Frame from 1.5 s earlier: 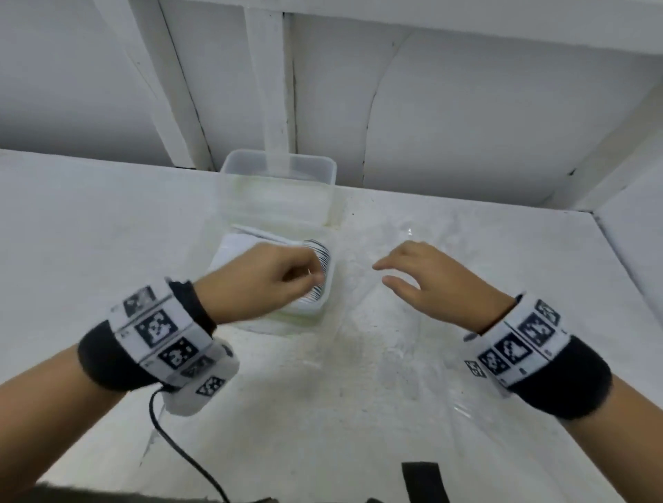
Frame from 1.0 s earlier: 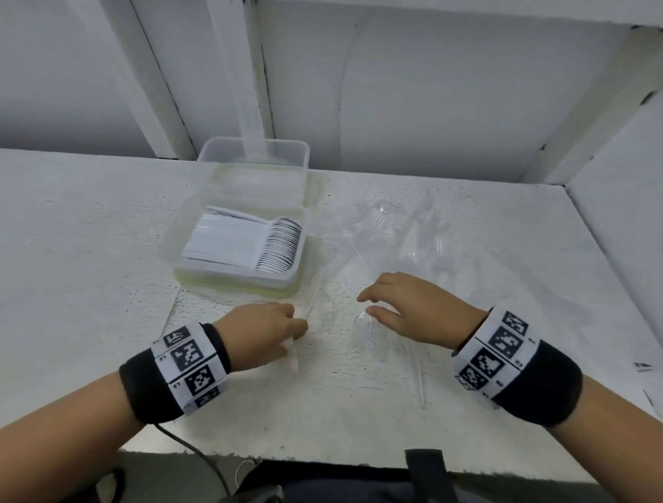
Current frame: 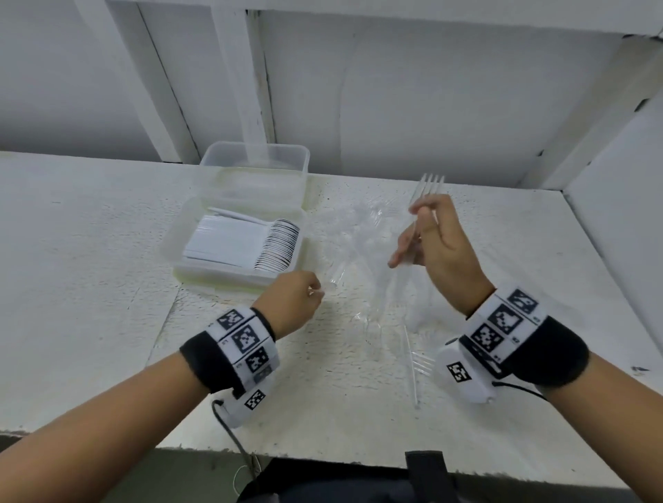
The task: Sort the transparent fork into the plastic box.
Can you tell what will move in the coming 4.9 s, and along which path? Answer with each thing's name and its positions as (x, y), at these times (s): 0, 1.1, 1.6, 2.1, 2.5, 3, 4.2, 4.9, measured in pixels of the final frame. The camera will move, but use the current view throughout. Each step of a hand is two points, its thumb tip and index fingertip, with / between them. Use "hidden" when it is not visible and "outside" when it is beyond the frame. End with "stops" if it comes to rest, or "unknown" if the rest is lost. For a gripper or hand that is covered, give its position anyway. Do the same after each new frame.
bunch of clear plastic forks: (416, 220) (301, 287) (395, 258) (432, 248) (413, 238) (375, 250) (389, 210) (376, 227)
left hand: (322, 283)/(319, 282) (296, 300)/(304, 308) (343, 265)/(335, 277) (355, 254)/(352, 256) (357, 265)/(351, 274) (325, 269)/(333, 275) (344, 215)/(357, 241) (368, 228)/(369, 270)
right hand: (419, 208)/(407, 212) (336, 247)/(353, 244) (400, 247)/(396, 257) (427, 243)/(431, 252) (405, 239)/(408, 240) (368, 253)/(381, 244) (380, 217)/(377, 223) (359, 225)/(369, 231)

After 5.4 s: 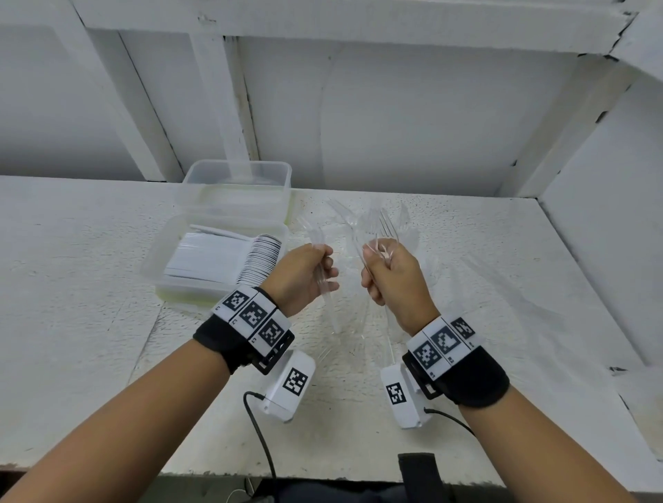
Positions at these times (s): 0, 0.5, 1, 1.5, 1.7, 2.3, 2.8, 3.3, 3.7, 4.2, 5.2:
bunch of clear plastic forks: (352, 257) (342, 275) (329, 278) (337, 272) (336, 277) (335, 283) (335, 267) (328, 247) (319, 237) (259, 190) (232, 197)
left hand: (326, 246)/(334, 252) (339, 251)/(349, 252) (333, 250)/(337, 253) (339, 252)/(345, 254) (340, 254)/(347, 252) (339, 254)/(345, 256) (339, 251)/(352, 256) (329, 225)/(335, 242) (293, 158)/(299, 179) (228, 140)/(234, 166) (192, 175)/(192, 183)
right hand: (366, 245)/(363, 247) (340, 261)/(340, 267) (356, 246)/(349, 248) (351, 244)/(349, 239) (349, 245)/(351, 242) (374, 232)/(361, 249) (346, 250)/(335, 243) (334, 258)/(329, 240) (318, 234)/(293, 242) (259, 199)/(265, 173) (243, 195)/(249, 186)

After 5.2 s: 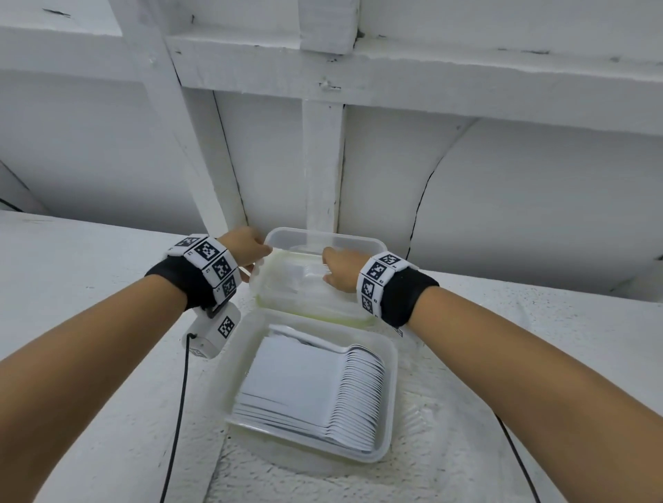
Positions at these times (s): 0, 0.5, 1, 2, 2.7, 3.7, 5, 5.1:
bunch of clear plastic forks: (309, 273) (297, 285) (310, 284) stops
left hand: (270, 249)/(267, 257) (262, 249)/(265, 254) (263, 235)/(259, 231) outside (422, 484)/(427, 502) outside/(509, 492) outside outside
right hand: (325, 275)/(330, 261) (323, 275)/(308, 275) (333, 265)/(319, 257) outside/(503, 488) outside/(472, 493) outside/(611, 502) outside outside

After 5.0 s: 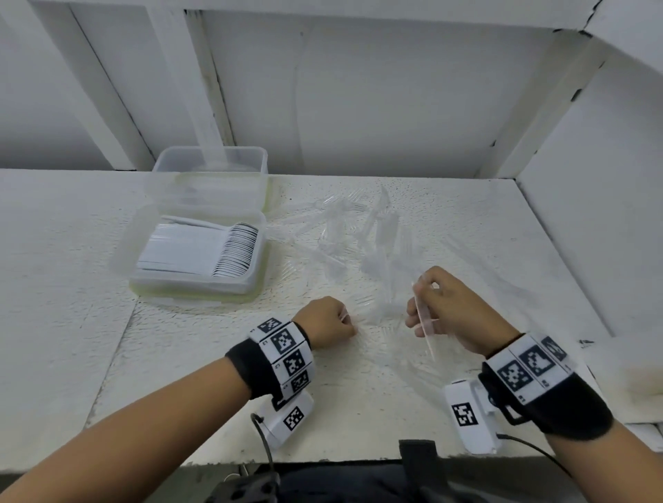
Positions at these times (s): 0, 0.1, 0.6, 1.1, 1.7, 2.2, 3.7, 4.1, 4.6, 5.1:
bunch of clear plastic forks: (425, 322) (423, 310) (413, 322) (400, 338) (453, 290) (445, 280) (326, 252) (328, 252) (322, 278) (314, 284)
left hand: (354, 326)/(341, 330) (351, 320)/(342, 324) (296, 228)/(290, 236) (302, 223)/(306, 231) (395, 270)/(370, 272) (381, 255)/(370, 260) (320, 263)/(325, 270) (302, 253)/(318, 274) (311, 278)/(331, 292) (320, 272)/(340, 287)
right hand: (414, 282)/(415, 292) (423, 289)/(423, 296) (402, 327)/(414, 337) (395, 340)/(406, 350) (452, 282)/(443, 294) (434, 283)/(436, 296) (334, 243)/(333, 244) (354, 234)/(357, 247) (335, 243)/(331, 245) (329, 239)/(327, 238)

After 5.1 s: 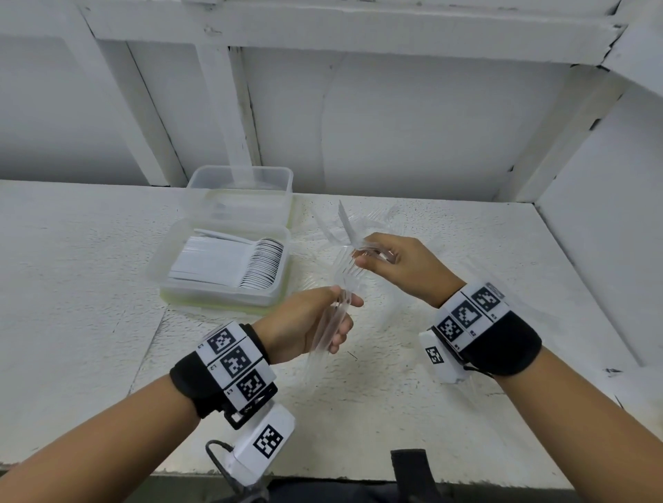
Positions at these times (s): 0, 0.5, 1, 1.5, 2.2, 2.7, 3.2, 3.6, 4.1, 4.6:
bunch of clear plastic forks: (338, 299) (345, 297) (331, 282) (333, 282) (344, 289) (307, 223) (249, 152) (233, 188) (227, 205) (235, 205)
left hand: (344, 287)/(363, 303) (354, 282)/(371, 315) (338, 252)/(349, 262) (341, 258)/(349, 263) (351, 266)/(363, 276) (312, 208)/(326, 210) (189, 152)/(190, 164) (186, 179)/(183, 191) (187, 186)/(190, 189) (188, 174)/(183, 176)
right hand: (354, 256)/(351, 254) (359, 250)/(356, 251) (357, 255)/(351, 261) (364, 252)/(357, 238) (350, 259)/(337, 251) (319, 239)/(325, 227) (271, 155)/(279, 156) (248, 183)/(253, 182) (250, 196)/(243, 197) (253, 174)/(244, 173)

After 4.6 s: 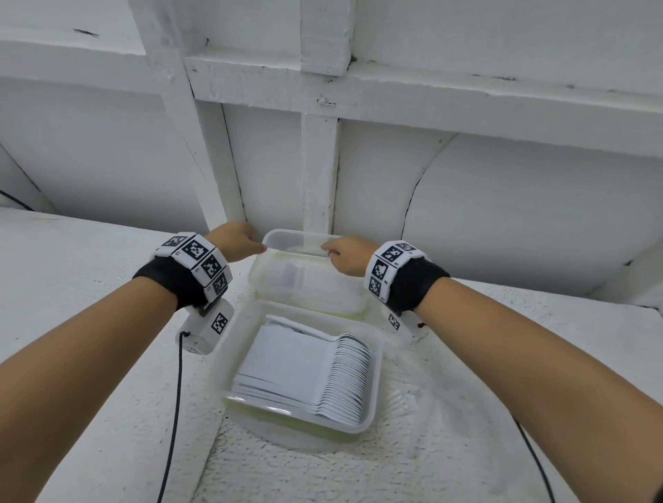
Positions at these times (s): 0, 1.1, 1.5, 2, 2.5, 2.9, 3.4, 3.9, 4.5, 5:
clear plastic forks: hidden (427, 398) (431, 418) (385, 470) (375, 475) (412, 409) (415, 407) (432, 448) (382, 362) (391, 392)
clear plastic fork: hidden hidden hidden (422, 374) (440, 381) (507, 376) (491, 383) (487, 380) (424, 377) (431, 382)
left hand: (265, 245)/(259, 246) (428, 432)/(426, 403) (427, 435)/(424, 435) (383, 471)/(375, 467) (390, 468)/(381, 487) (419, 416)/(401, 378) (405, 421)/(406, 389) (442, 463)/(430, 459) (387, 364)/(391, 397) (414, 378)/(406, 383)
right hand: (335, 250)/(322, 244) outside/(546, 476) (556, 481)/(526, 456) (414, 389)/(411, 364) (450, 385)/(446, 391) (523, 376)/(521, 386) (505, 390)/(510, 399) (504, 388)/(493, 386) (443, 389)/(440, 374) (449, 387)/(452, 386)

